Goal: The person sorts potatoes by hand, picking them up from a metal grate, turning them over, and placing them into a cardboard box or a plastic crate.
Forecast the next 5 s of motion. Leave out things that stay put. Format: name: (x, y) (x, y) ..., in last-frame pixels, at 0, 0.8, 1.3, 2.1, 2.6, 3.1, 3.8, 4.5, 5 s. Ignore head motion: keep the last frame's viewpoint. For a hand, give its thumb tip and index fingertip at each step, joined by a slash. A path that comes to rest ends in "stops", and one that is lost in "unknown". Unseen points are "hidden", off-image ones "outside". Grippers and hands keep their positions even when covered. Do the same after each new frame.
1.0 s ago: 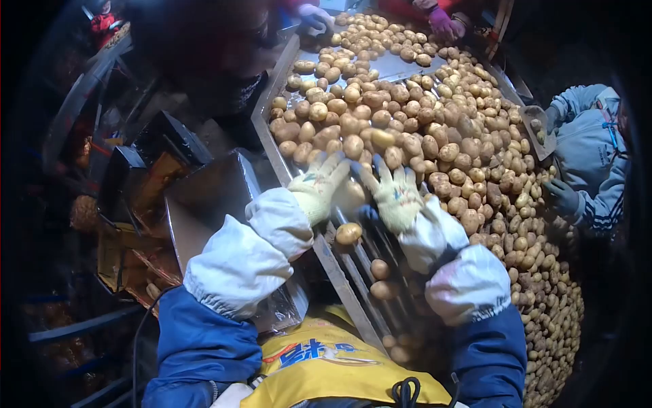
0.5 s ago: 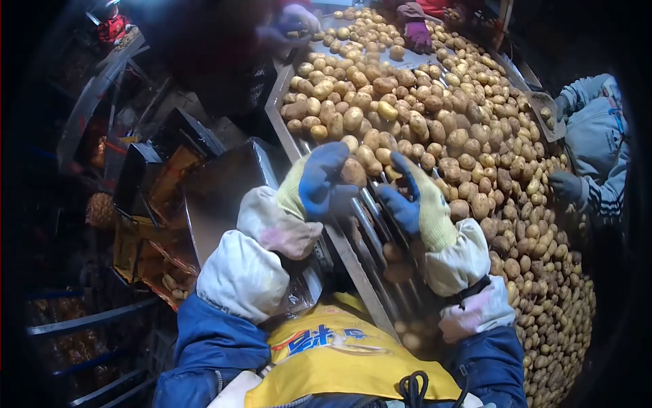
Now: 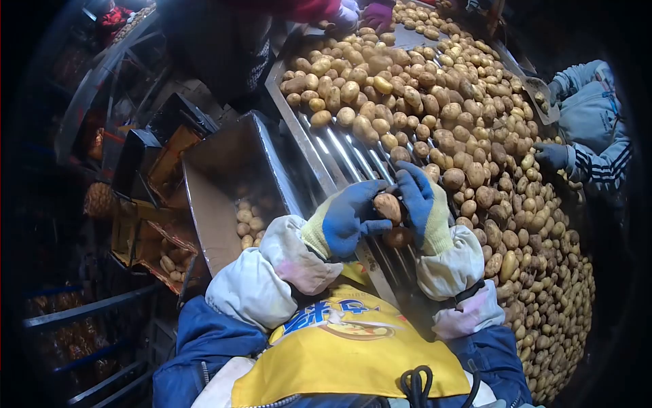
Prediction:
oval brown-speckled potato: (387, 207) (379, 224) (396, 236) (394, 226) (374, 171) hidden hidden hidden hidden
left hand: (382, 208)/(395, 188) (383, 244)/(378, 208) (393, 255)/(391, 213) (396, 243)/(392, 214) (378, 197)/(364, 162) (386, 194)/(387, 178) (362, 166)/(371, 169) (357, 169)/(364, 162) (356, 166)/(365, 165)
right hand: (401, 179)/(399, 168) (395, 225)/(384, 221) (399, 215)/(389, 215) (401, 208)/(383, 210) (412, 208)/(405, 199) (407, 182)/(412, 169) (419, 162)/(439, 137) (427, 228)/(446, 200) (460, 200)/(465, 180)

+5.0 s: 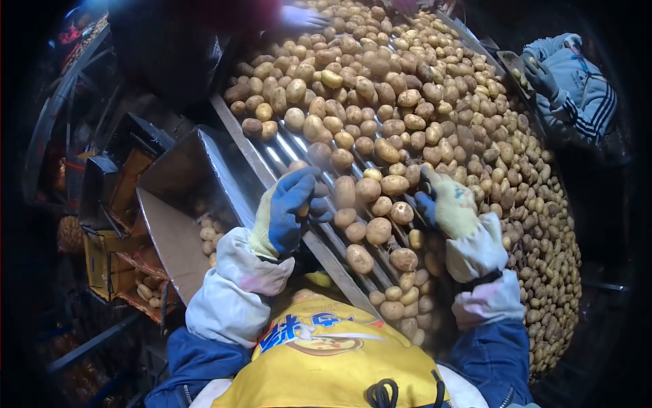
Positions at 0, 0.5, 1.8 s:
left hand: (306, 177)/(317, 172) (322, 200)/(340, 193) (294, 189)/(332, 189)
right hand: (426, 194)/(431, 171) (416, 194)/(428, 175) (322, 234)/(323, 195)

